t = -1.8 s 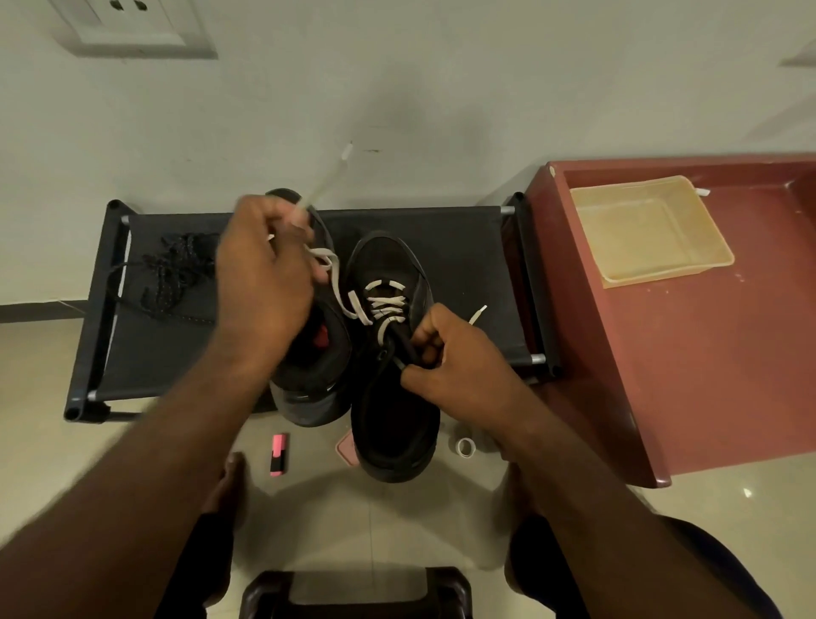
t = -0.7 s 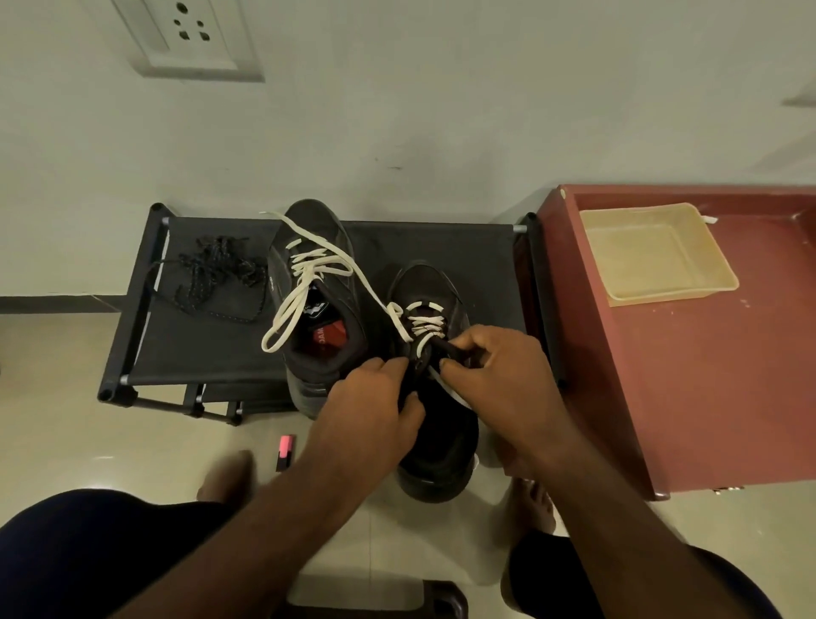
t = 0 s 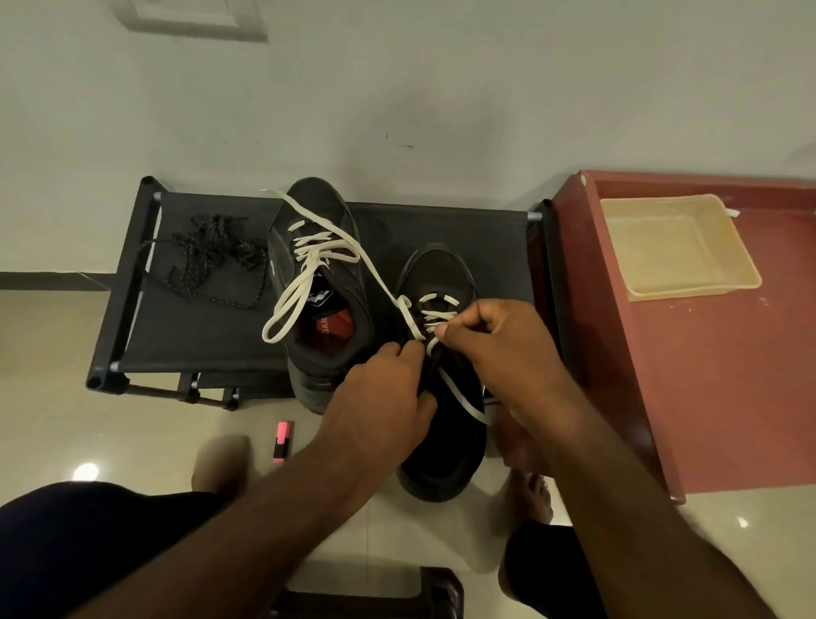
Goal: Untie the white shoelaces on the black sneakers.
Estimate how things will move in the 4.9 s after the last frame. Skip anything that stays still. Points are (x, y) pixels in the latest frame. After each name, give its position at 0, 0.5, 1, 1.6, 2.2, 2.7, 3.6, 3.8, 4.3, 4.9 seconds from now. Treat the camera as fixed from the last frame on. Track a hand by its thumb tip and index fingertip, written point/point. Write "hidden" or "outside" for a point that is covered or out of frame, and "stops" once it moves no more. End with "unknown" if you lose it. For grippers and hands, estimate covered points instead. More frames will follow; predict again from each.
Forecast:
white shoelace: (433, 320) (436, 322) (436, 318) (436, 318) (436, 317) (437, 316) (442, 315) (451, 314) (442, 310) (437, 312)
left hand: (435, 375)/(428, 347) (432, 372)/(430, 339) (435, 364)/(427, 345) (436, 363)/(430, 346) (431, 355)/(427, 350) (436, 354)/(436, 321) (434, 353)/(434, 315) (437, 350)/(439, 312) (441, 346)/(438, 321) (442, 349)/(438, 322)
right hand: (439, 326)/(443, 336) (451, 324)/(473, 362) (462, 298)/(456, 319) (444, 334)/(446, 316) (443, 344)/(443, 356) (453, 329)/(442, 322) (464, 304)/(452, 303) (495, 293)/(487, 281) (458, 311)/(453, 309) (457, 313)/(432, 311)

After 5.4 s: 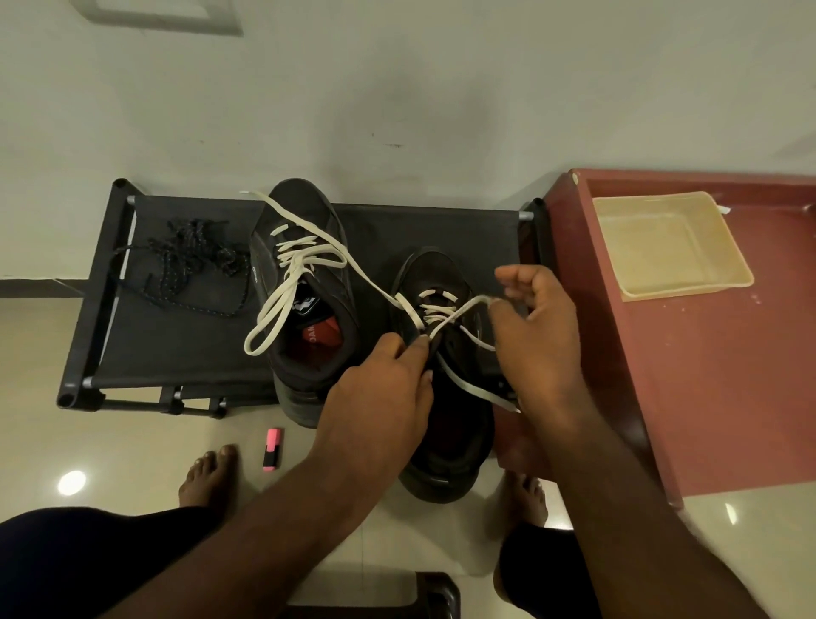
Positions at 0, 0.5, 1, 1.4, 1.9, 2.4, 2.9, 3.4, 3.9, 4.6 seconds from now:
black sneaker: (441, 374) (441, 375) (440, 374) (442, 374) (441, 371) (442, 371) (445, 368) (444, 370) (446, 375) (452, 401)
white shoelace: (442, 315) (434, 314) (430, 314) (441, 314) (437, 306) (449, 315) (475, 316) (454, 325) (443, 317) (444, 330)
left hand: (434, 356)/(428, 313) (433, 356)/(428, 315) (431, 358)/(429, 321) (434, 357)/(429, 316) (433, 358)/(428, 326) (435, 359)/(430, 318) (432, 361)/(427, 312) (433, 368)/(431, 304) (431, 373)/(437, 307) (450, 390)/(458, 331)
right hand: (495, 293)/(495, 261) (447, 310)/(436, 290) (435, 321)/(425, 301) (468, 282)/(456, 289) (431, 315)/(427, 313) (504, 265)/(482, 268) (510, 259)/(496, 303) (520, 286)/(511, 272) (468, 342)/(464, 308) (464, 349)/(464, 352)

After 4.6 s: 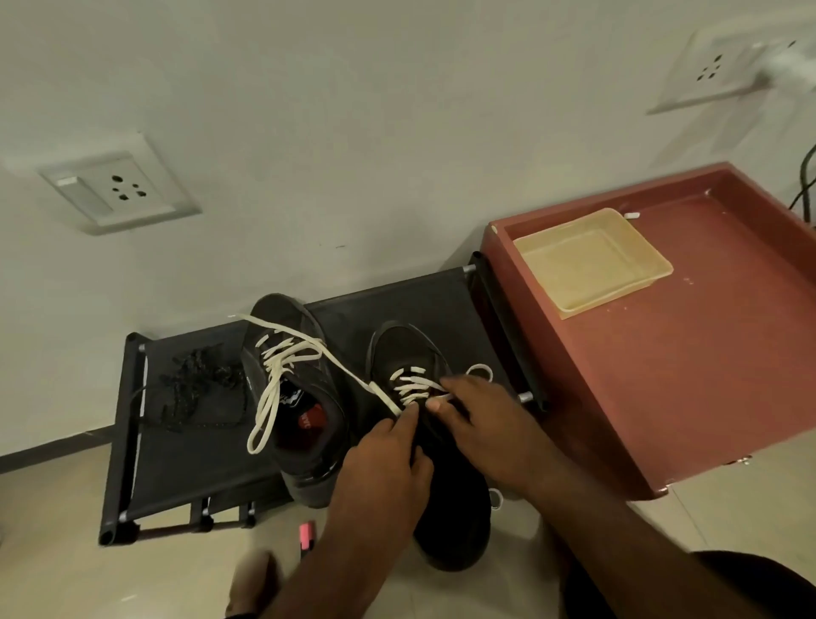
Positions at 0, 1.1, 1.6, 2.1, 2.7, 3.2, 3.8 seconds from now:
left hand: (423, 437)/(420, 384) (412, 370)/(420, 364) (410, 373)/(412, 375) (395, 367)/(403, 365) (406, 368)/(415, 348) (407, 376)/(412, 367) (406, 378)/(422, 339)
right hand: (429, 398)/(435, 400) (430, 419)/(417, 387) (431, 411)/(431, 399) (434, 405)/(435, 397) (430, 411)/(434, 401) (429, 414)/(432, 395) (428, 413)/(433, 383)

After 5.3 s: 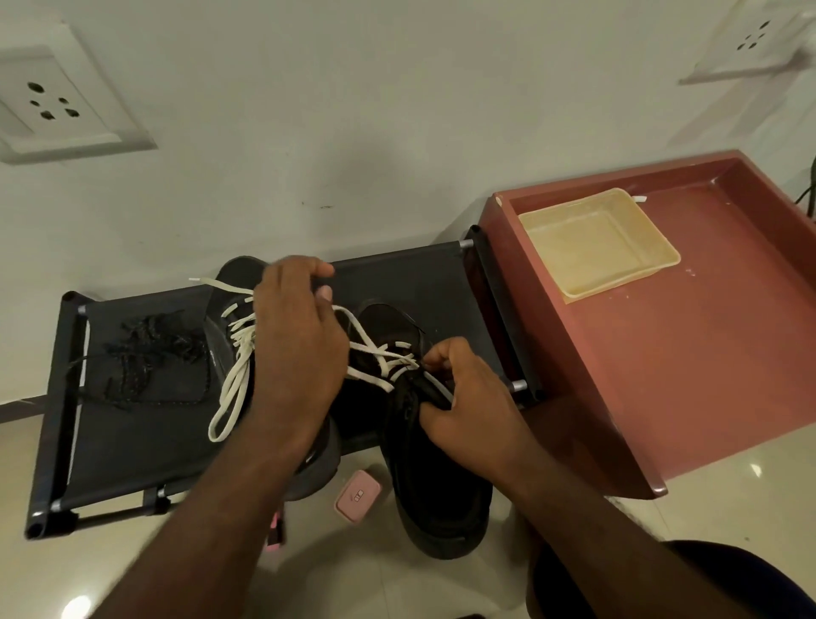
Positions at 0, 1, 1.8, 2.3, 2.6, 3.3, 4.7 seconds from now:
white shoelace: (377, 355) (381, 358) (376, 378) (377, 371) (380, 379) stops
left hand: (316, 290)/(332, 273) (353, 316)/(348, 288) (393, 432)/(390, 391) (387, 423)/(384, 373) (383, 430)/(384, 378) (408, 428)/(397, 393) (402, 428)/(392, 421)
right hand: (411, 401)/(421, 364) (415, 397)/(421, 364) (403, 424)/(400, 407) (393, 372)/(393, 378) (391, 386)/(400, 390) (397, 367)/(390, 364) (398, 361)/(399, 370)

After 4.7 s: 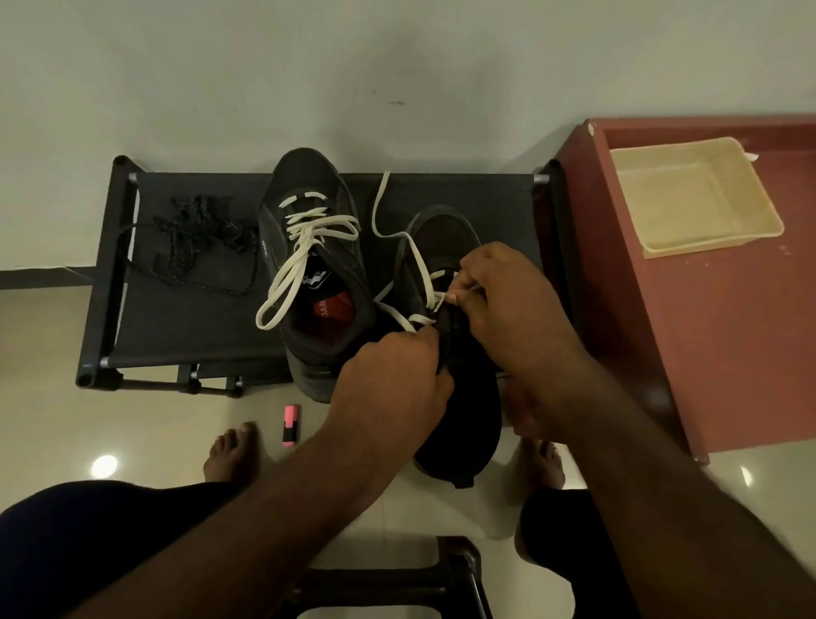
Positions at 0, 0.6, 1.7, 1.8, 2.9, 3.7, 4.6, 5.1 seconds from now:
white shoelace: (431, 301) (432, 299) (450, 288) (456, 289) (444, 285) (463, 288) (459, 278) (461, 279)
left hand: (450, 348)/(438, 341) (450, 344)/(440, 335) (451, 346)/(440, 334) (451, 346)/(441, 332) (459, 340)/(446, 341) (448, 276)/(453, 280) (450, 270)/(451, 261) (457, 274)/(467, 257)
right hand: (453, 283)/(453, 292) (445, 299)/(443, 288) (499, 231)/(490, 237) (532, 223)/(520, 218) (441, 357)/(480, 264) (440, 342)/(474, 275) (455, 334)/(471, 277) (456, 334)/(468, 282)

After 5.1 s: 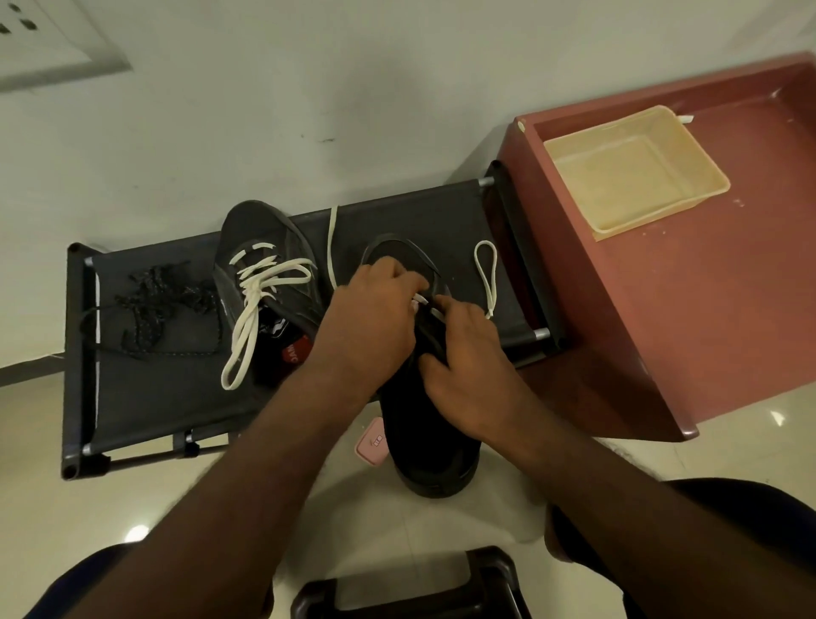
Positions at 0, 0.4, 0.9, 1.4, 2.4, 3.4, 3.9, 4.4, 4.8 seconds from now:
white shoelace: (418, 299) (409, 287) (408, 285) (412, 292) (342, 278) (408, 294) (386, 281) (396, 297) (363, 295)
left hand: (412, 295)/(421, 276) (390, 259)/(394, 267) (398, 267)/(406, 272) (413, 283)/(414, 261) (411, 288)/(412, 282) (402, 267)/(411, 243) (326, 219)/(334, 219) (385, 280)/(384, 285) (321, 205)/(287, 164)
right hand: (423, 354)/(427, 299) (421, 349)/(428, 295) (421, 351)/(431, 284) (416, 347)/(427, 291) (409, 354)/(422, 285) (409, 351)/(436, 272) (412, 353)/(428, 286) (410, 352)/(425, 287) (412, 349)/(417, 291)

